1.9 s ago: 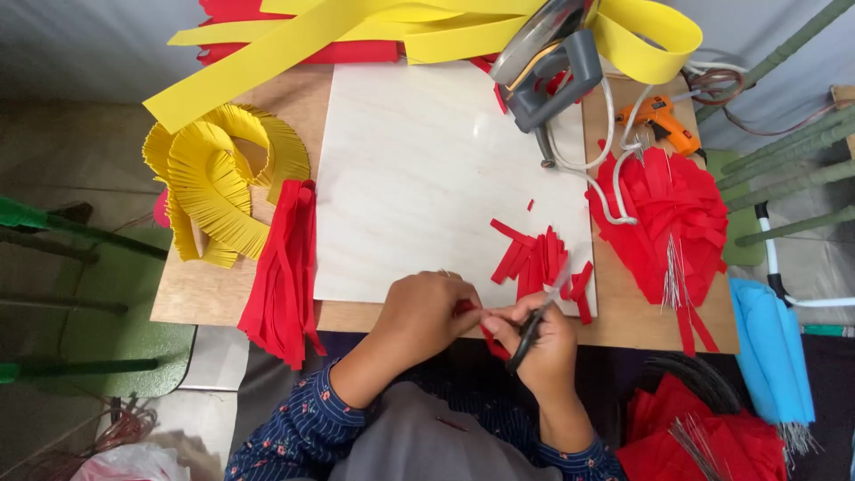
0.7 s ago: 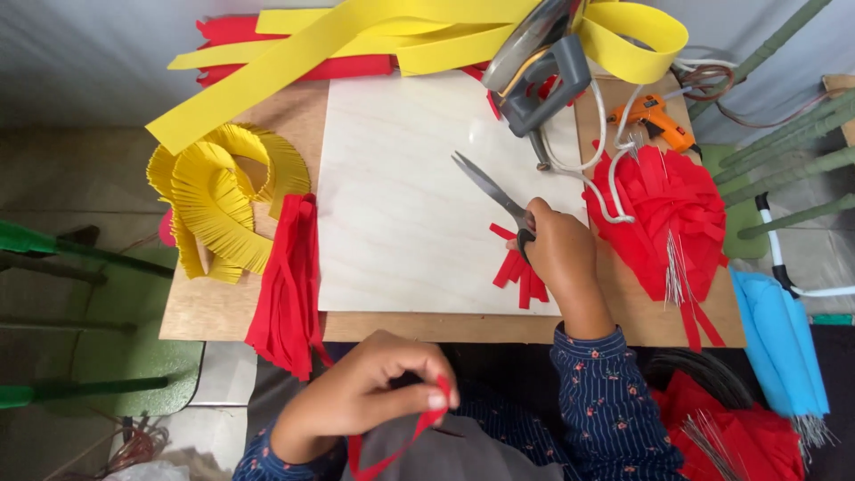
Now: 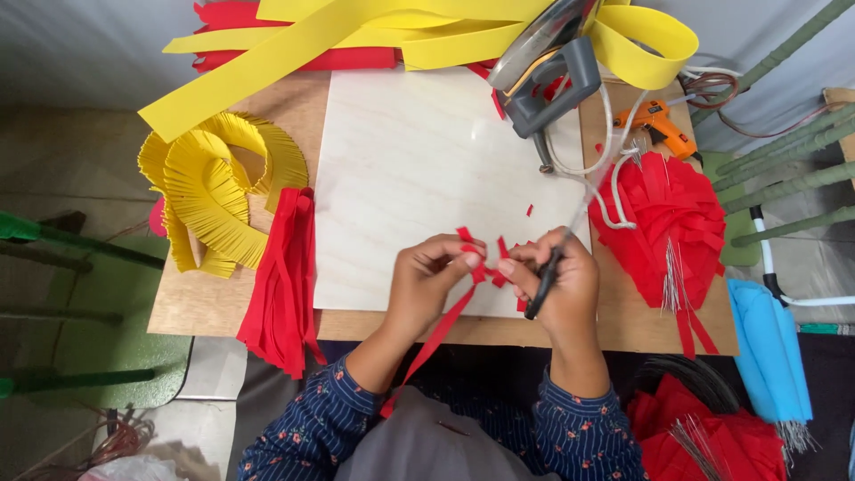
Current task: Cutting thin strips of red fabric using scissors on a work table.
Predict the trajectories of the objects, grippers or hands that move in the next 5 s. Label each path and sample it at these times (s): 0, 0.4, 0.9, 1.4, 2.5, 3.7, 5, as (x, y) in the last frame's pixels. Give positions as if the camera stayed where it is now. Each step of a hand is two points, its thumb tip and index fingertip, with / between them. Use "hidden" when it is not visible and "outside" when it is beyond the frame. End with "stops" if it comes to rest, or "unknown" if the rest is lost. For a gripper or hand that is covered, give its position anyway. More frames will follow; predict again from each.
black-handled scissors: (558, 254) (662, 317) (545, 291) (535, 272) (559, 293) (783, 355) (502, 251)
bunch of thin red fabric strips: (438, 334) (388, 297) (473, 327) (492, 305) (484, 326) (645, 322) (417, 381)
thin red fabric strip: (500, 263) (498, 301) (496, 313) hidden hidden hidden hidden
left hand: (480, 257)/(480, 253) (393, 231)/(401, 225) (495, 296)/(494, 288) (499, 318)/(495, 301) (478, 306)/(487, 305) (406, 380)/(426, 390) (441, 326)/(445, 345)
right hand: (503, 265)/(536, 262) (548, 317)/(607, 313) (487, 328)/(529, 316) (492, 319)/(527, 302) (493, 296)/(537, 306) (706, 292)/(771, 334) (505, 270)/(513, 259)

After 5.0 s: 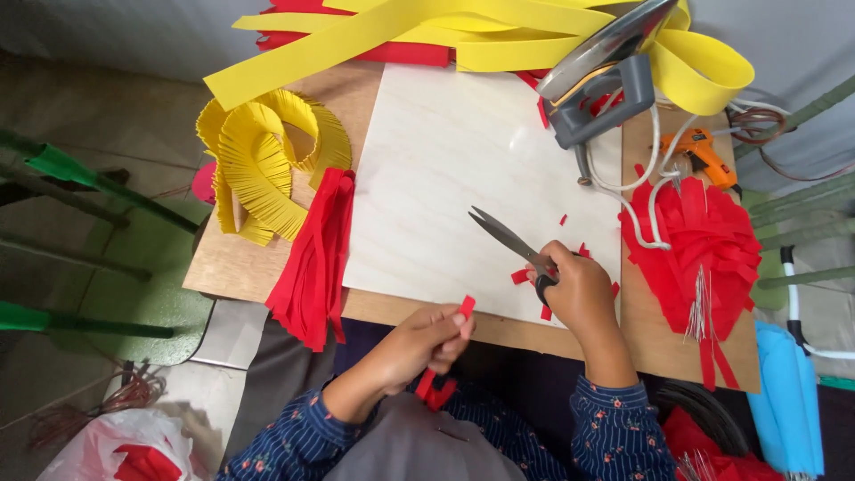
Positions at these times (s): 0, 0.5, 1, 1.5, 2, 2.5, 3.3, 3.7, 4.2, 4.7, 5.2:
black-handled scissors: (530, 255) (561, 261) (581, 287) (569, 294) (529, 331) (528, 338) (616, 319) (675, 343) (638, 345) (639, 327) (611, 316)
bunch of thin red fabric strips: (438, 367) (480, 280) (448, 265) (485, 300) (473, 301) (466, 258) (504, 330) (533, 329) (517, 337) (529, 316) (532, 304)
thin red fabric strip: (524, 275) (496, 275) (506, 313) (498, 320) hidden hidden hidden hidden hidden hidden hidden
left hand: (468, 317)/(469, 336) (510, 299)/(503, 267) (456, 266)/(459, 276) (510, 306)/(508, 301) (471, 263)/(477, 259) (452, 171)/(460, 171) (521, 350)/(528, 338) (494, 299)/(513, 305) (522, 312)/(554, 318) (519, 312)/(549, 316) (520, 304)/(538, 329)
right hand: (531, 274)/(540, 264) (507, 276)/(542, 271) (523, 328)/(556, 312) (510, 313)/(546, 313) (486, 352)/(517, 357) (491, 367)/(522, 369) (532, 334)/(581, 336) (579, 342)/(627, 353) (538, 329)/(589, 349) (544, 302)/(591, 328) (540, 298)/(583, 315)

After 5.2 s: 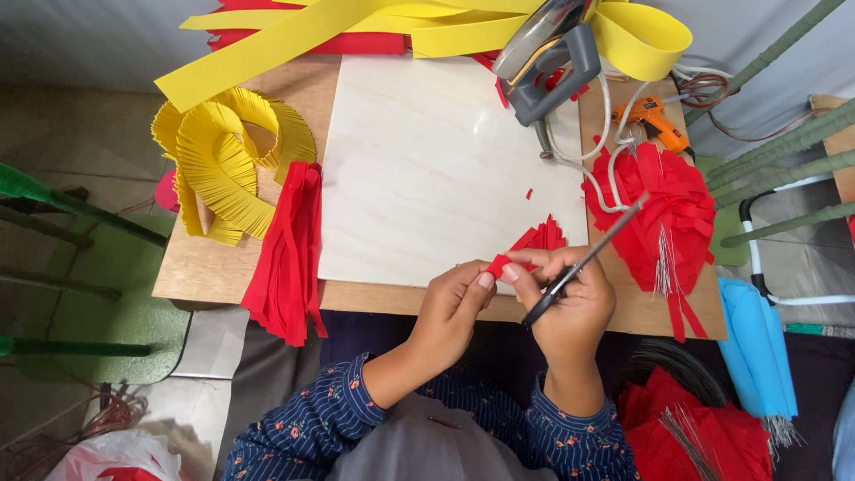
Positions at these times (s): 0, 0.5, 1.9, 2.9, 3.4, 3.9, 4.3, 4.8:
black-handled scissors: (574, 271) (666, 257) (670, 379) (550, 318) (627, 292) (643, 282) (664, 301) (667, 299)
bunch of thin red fabric strips: (500, 269) (524, 287) (556, 380) (473, 330) (508, 345) (513, 333) (510, 332) (511, 321)
thin red fabric strip: (522, 240) (522, 240) (495, 233) (462, 311) (468, 362) (492, 378) hidden hidden
left hand: (488, 269)/(508, 293) (488, 318)/(498, 336) (494, 248)/(477, 237) (461, 306)/(452, 304) (473, 345)/(479, 345) (498, 360)/(505, 360) (487, 349)/(478, 355) (481, 347)/(485, 346)
right hand: (508, 263)/(548, 274) (574, 252)/(623, 255) (599, 385)/(642, 386) (485, 327)/(522, 330) (545, 326)/(581, 309) (560, 300)/(602, 291) (571, 303)/(615, 298) (571, 295)/(619, 296)

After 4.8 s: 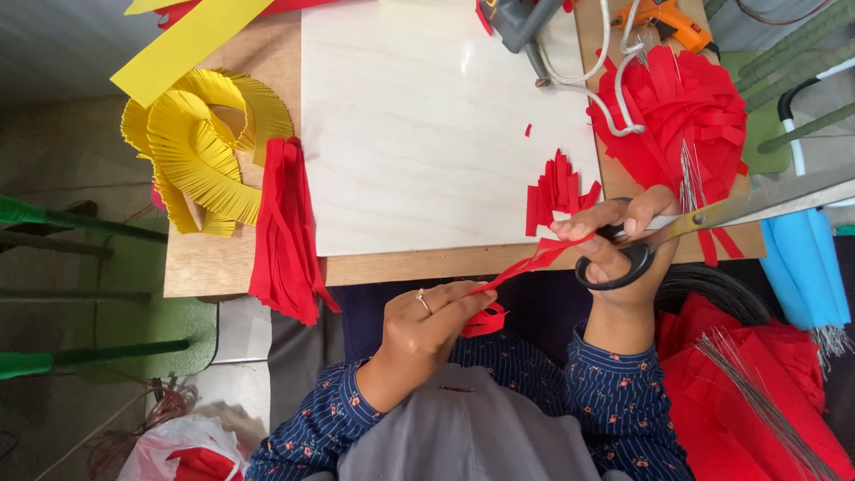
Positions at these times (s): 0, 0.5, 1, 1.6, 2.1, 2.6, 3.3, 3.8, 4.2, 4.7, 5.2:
black-handled scissors: (689, 223) (698, 233) (710, 264) (542, 246) (603, 259) (613, 280) (556, 313) (579, 269) (582, 262) (570, 259) (739, 279)
bunch of thin red fabric strips: (514, 273) (519, 278) (509, 283) (462, 293) (478, 285) (486, 302) (471, 314) (486, 296) (487, 294) (483, 298) (571, 286)
left hand: (483, 304)/(488, 302) (481, 314)/(482, 318) (444, 271)/(453, 262) (456, 251)/(455, 258) (429, 245)/(418, 232) (464, 304)/(479, 251) (220, 211)/(223, 212) (499, 268)/(495, 265) (502, 269)/(505, 261) (499, 272)/(502, 268) (539, 307)/(552, 310)
right hand: (579, 235)/(634, 227) (581, 245)/(637, 236) (589, 270)/(644, 264) (468, 284)/(507, 276) (505, 269)/(550, 272) (512, 286)/(558, 288) (514, 321)/(544, 325) (503, 281)/(547, 284) (511, 263)/(554, 272) (501, 274)/(545, 270) (632, 258)/(693, 274)

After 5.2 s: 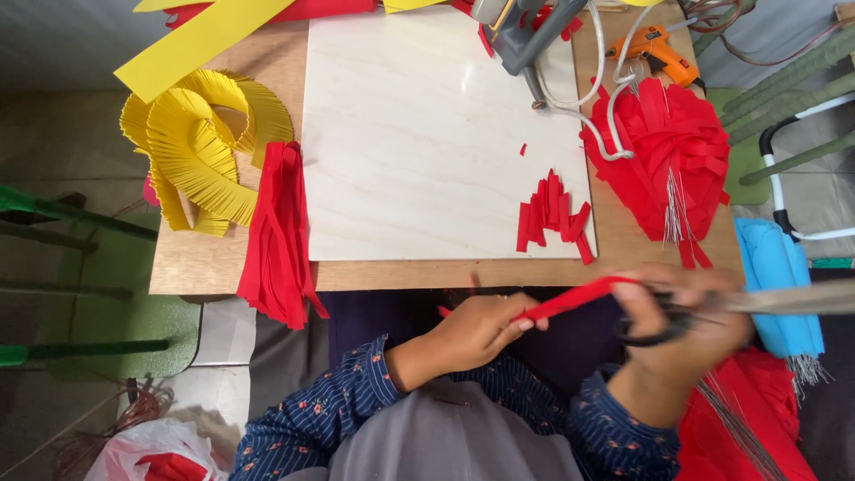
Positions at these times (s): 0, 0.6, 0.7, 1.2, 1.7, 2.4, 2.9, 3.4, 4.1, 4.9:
black-handled scissors: (721, 303) (810, 374) (810, 372) (766, 342) (606, 284) (628, 257) (641, 281) (712, 296) (581, 303) (584, 263)
bunch of thin red fabric strips: (561, 302) (644, 324) (628, 324) (617, 323) (491, 320) (506, 298) (509, 313) (567, 306) (492, 334) (480, 307)
thin red fabric strip: (522, 227) (521, 226) (518, 223) (474, 226) (473, 249) (469, 262) (455, 273) (457, 282) hidden hidden
left hand: (529, 321)/(542, 325) (526, 248)/(519, 211) (521, 244)/(517, 204) (476, 230)/(469, 233) (482, 260)/(476, 258) (467, 258)/(471, 253) (457, 258)/(462, 245) (409, 278)/(409, 285) (455, 267)/(451, 258) (489, 285)/(492, 273)
right hand: (621, 278)/(678, 296) (723, 325)/(785, 352) (728, 324)/(789, 347) (669, 321)/(725, 329) (521, 308)/(564, 300) (546, 277)/(593, 273) (550, 299)/(602, 290) (617, 299)/(660, 298) (514, 330)/(555, 322) (499, 275)/(546, 276)

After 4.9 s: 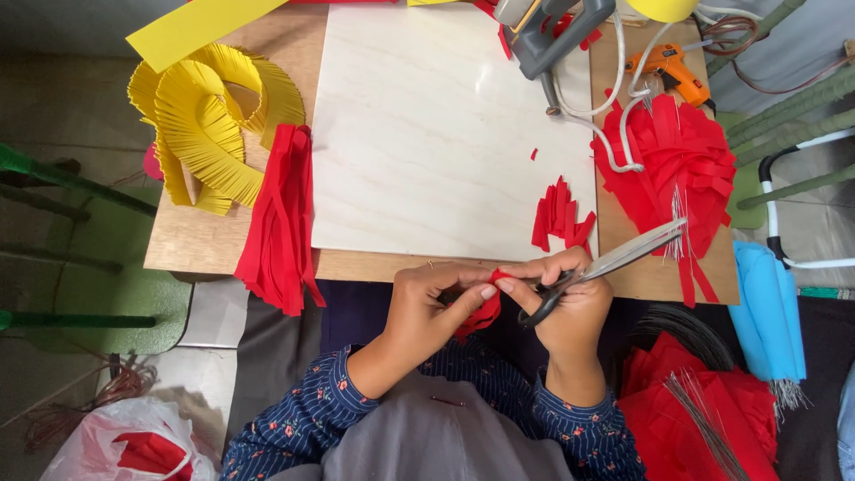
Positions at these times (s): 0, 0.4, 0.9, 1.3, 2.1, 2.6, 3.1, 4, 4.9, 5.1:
black-handled scissors: (590, 271) (582, 270) (582, 261) (522, 295) (484, 308) (486, 308) (486, 311) (491, 314) stops
bunch of thin red fabric strips: (484, 307) (481, 307) (489, 283) (446, 283) (466, 282) (471, 282) (473, 280) (471, 285) (470, 286) (464, 283)
left hand: (494, 286)/(499, 274) (493, 293)/(497, 289) (494, 283)/(508, 284) (446, 257)/(457, 282) (475, 276)/(480, 302) (471, 270)/(473, 296) (471, 271)/(461, 300) (475, 275)/(453, 299) (471, 278)/(452, 301) (462, 277)/(441, 294)
right hand: (504, 277)/(551, 281) (494, 293)/(541, 284) (496, 279)/(542, 280) (491, 319)/(499, 306) (458, 338)/(468, 334) (464, 338)/(474, 336) (465, 340)/(481, 341) (482, 358)/(491, 352) (474, 353)/(489, 355) (476, 354)/(493, 356)

